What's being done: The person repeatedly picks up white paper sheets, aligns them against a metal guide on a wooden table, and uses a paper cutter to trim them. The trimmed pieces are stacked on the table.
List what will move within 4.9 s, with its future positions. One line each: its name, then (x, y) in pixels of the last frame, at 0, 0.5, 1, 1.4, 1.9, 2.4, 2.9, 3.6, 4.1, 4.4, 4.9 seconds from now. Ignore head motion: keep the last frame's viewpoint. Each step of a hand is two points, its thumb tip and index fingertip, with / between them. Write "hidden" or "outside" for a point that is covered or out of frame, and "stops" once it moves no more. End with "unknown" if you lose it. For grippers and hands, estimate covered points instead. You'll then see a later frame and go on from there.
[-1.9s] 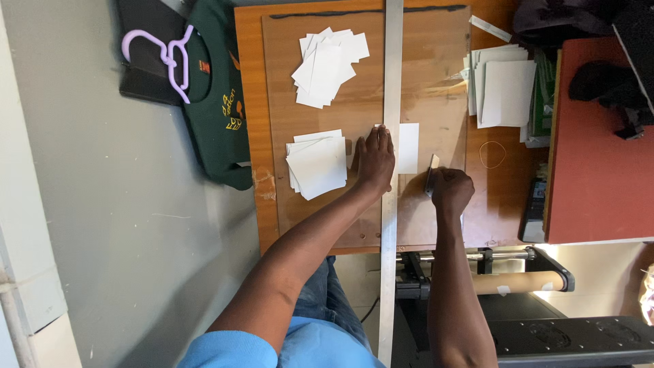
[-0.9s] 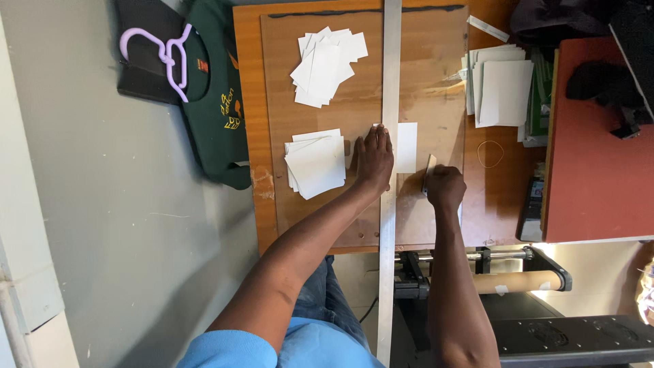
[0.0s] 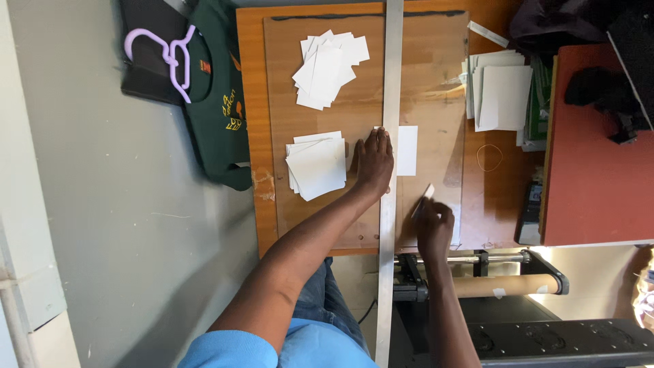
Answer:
utility knife blade: (426, 197) (414, 240) (414, 196) (414, 157) (403, 121) (399, 155) (400, 187) (438, 175) stops
white paper sheet: (402, 150) (402, 150) (402, 150) (402, 150) (402, 150) (402, 150) (402, 150) (402, 150) (401, 148) (393, 143) (387, 139)
left hand: (386, 193)/(387, 137) (387, 192)/(386, 136) (386, 193)/(385, 135) (386, 192)/(387, 137) (389, 194)/(389, 137) (387, 191)/(389, 138) (387, 190)/(386, 138) (387, 193)/(386, 133) (381, 160)/(376, 117) (368, 157)/(372, 122) (357, 146)/(365, 119)
right hand: (422, 214)/(424, 200) (418, 248)/(413, 237) (411, 252)/(410, 245) (412, 167)/(421, 151) (404, 135)/(400, 122) (403, 166)/(398, 152) (404, 203)/(401, 186) (430, 187)/(444, 180) (392, 198)/(411, 175) stops

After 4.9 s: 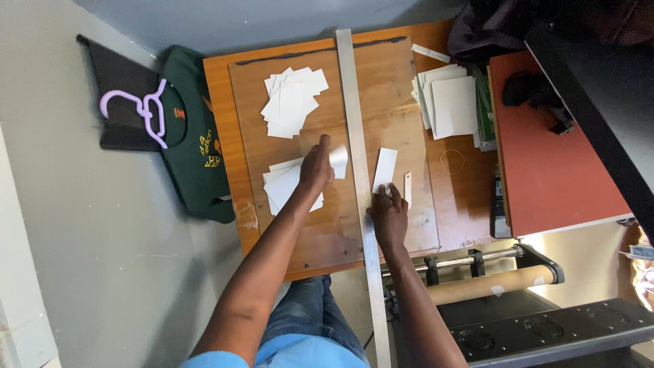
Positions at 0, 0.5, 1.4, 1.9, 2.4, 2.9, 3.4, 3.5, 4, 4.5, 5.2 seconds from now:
white paper sheet: (338, 162) (389, 162) (305, 95) (287, 102) (287, 102) (287, 102) (287, 102) (287, 102) hidden hidden hidden
white paper strip: (384, 171) (390, 167) (304, 98) (277, 98) (277, 98) (277, 98) (277, 98) (277, 98) hidden hidden hidden
white paper sheet: (287, 187) (287, 187) (287, 187) (287, 187) (305, 198) (297, 183) (343, 172) (342, 171) (364, 162) stops
left hand: (327, 169)/(331, 143) (383, 179)/(380, 146) (300, 103)/(300, 75) (296, 198)/(284, 169) (288, 187)/(282, 184) (282, 170)/(281, 165) (343, 157)/(345, 149) (337, 165)/(335, 152) (349, 178)/(349, 153) stops

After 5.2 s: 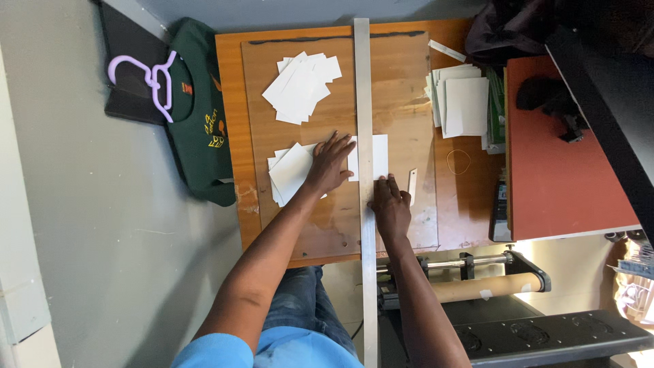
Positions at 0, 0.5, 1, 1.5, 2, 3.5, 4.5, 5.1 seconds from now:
left hand: (352, 173)/(355, 145) (355, 180)/(363, 152) (355, 183)/(362, 153) (356, 185)/(362, 156) (357, 183)/(362, 155) (359, 187)/(364, 148) (355, 188)/(360, 160) (357, 189)/(362, 160)
right hand: (371, 207)/(382, 180) (371, 205)/(381, 178) (372, 207)/(381, 180) (372, 209)/(382, 182) (356, 233)/(367, 209) (361, 235)/(365, 209) stops

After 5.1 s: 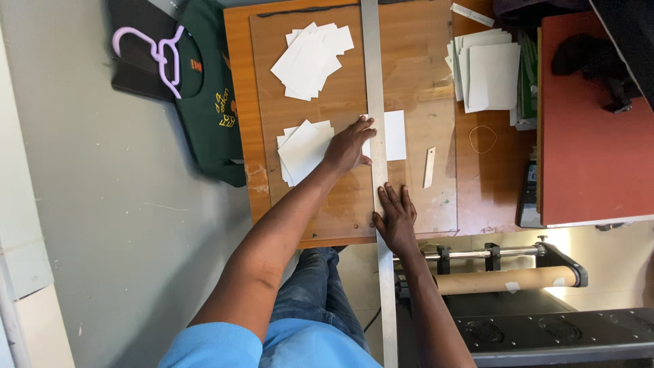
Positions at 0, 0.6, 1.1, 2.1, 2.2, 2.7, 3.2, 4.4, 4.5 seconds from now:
utility knife blade: (429, 168) (429, 168) (425, 159) (379, 116) (379, 130) (381, 169) (420, 154) (408, 144) (408, 144)
white paper sheet: (387, 136) (387, 136) (387, 136) (387, 136) (387, 136) (387, 136) (387, 136) (360, 121) (360, 120)
white paper strip: hidden hidden hidden hidden hidden hidden (395, 133) (411, 119) (412, 120)
left hand: (369, 166)/(374, 135) (377, 151)/(374, 136) (376, 138)/(375, 133) (376, 143)/(380, 124) (376, 139)/(378, 123) (378, 152)/(377, 125) (376, 165)/(378, 127) (380, 152)/(372, 115) (384, 149)/(371, 111)
right hand: (375, 216)/(378, 189) (417, 180)/(427, 177) (432, 167)/(437, 167) (390, 124)/(384, 122) (386, 134)/(383, 135) (394, 190)/(392, 174) (430, 158)/(436, 150) (408, 142)/(411, 117) (408, 143)/(411, 123)

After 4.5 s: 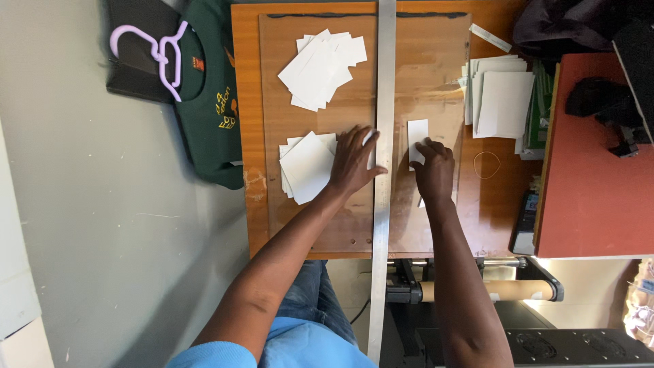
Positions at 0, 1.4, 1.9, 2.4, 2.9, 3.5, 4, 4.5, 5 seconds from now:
white paper sheet: (370, 149) (364, 151) (366, 133) (321, 66) (318, 77) (318, 77) (318, 77) hidden hidden
white paper strip: (418, 142) (398, 142) (373, 137) (323, 69) (320, 80) (320, 80) (320, 80) hidden hidden
white paper sheet: (307, 167) (307, 167) (307, 167) (307, 167) (315, 168) (315, 177) (350, 168) (369, 161) (386, 161)
left hand: (387, 171)/(378, 132) (368, 147)/(362, 132) (367, 131)/(365, 121) (312, 73)/(317, 48) (315, 176)/(303, 141) (303, 170)/(293, 159) (347, 153)/(354, 147) (357, 176)/(361, 150) (368, 183)/(368, 154)
right hand: (411, 165)/(417, 145) (395, 161)/(416, 136) (364, 145)/(367, 154) (377, 162)/(376, 164) (419, 190)/(423, 185) (416, 194)/(434, 192) (414, 197)/(429, 196) (418, 195)/(432, 195) (377, 216)/(383, 195)

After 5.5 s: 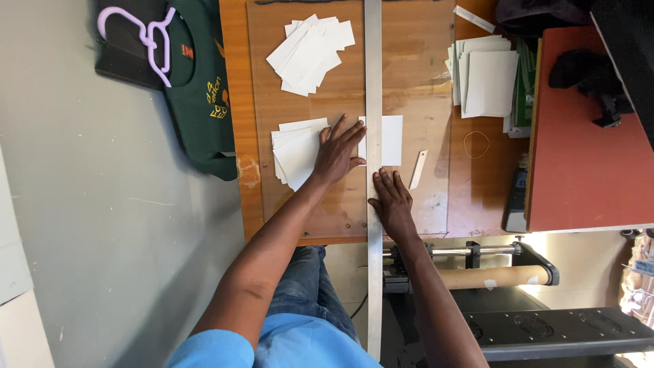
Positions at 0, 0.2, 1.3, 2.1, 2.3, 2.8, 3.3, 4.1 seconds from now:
left hand: (365, 162)/(365, 130) (365, 162)/(366, 130) (367, 161)/(370, 130) (366, 162)/(369, 130) (366, 162)/(368, 131) (367, 162)/(369, 132) (367, 163)/(367, 130) (370, 147)/(367, 134)
right hand: (369, 200)/(374, 174) (370, 201)/(375, 173) (369, 198)/(374, 173) (368, 200)/(373, 173) (367, 201)/(373, 173) (367, 200)/(373, 173) (368, 201)/(373, 173) (415, 169)/(417, 177)

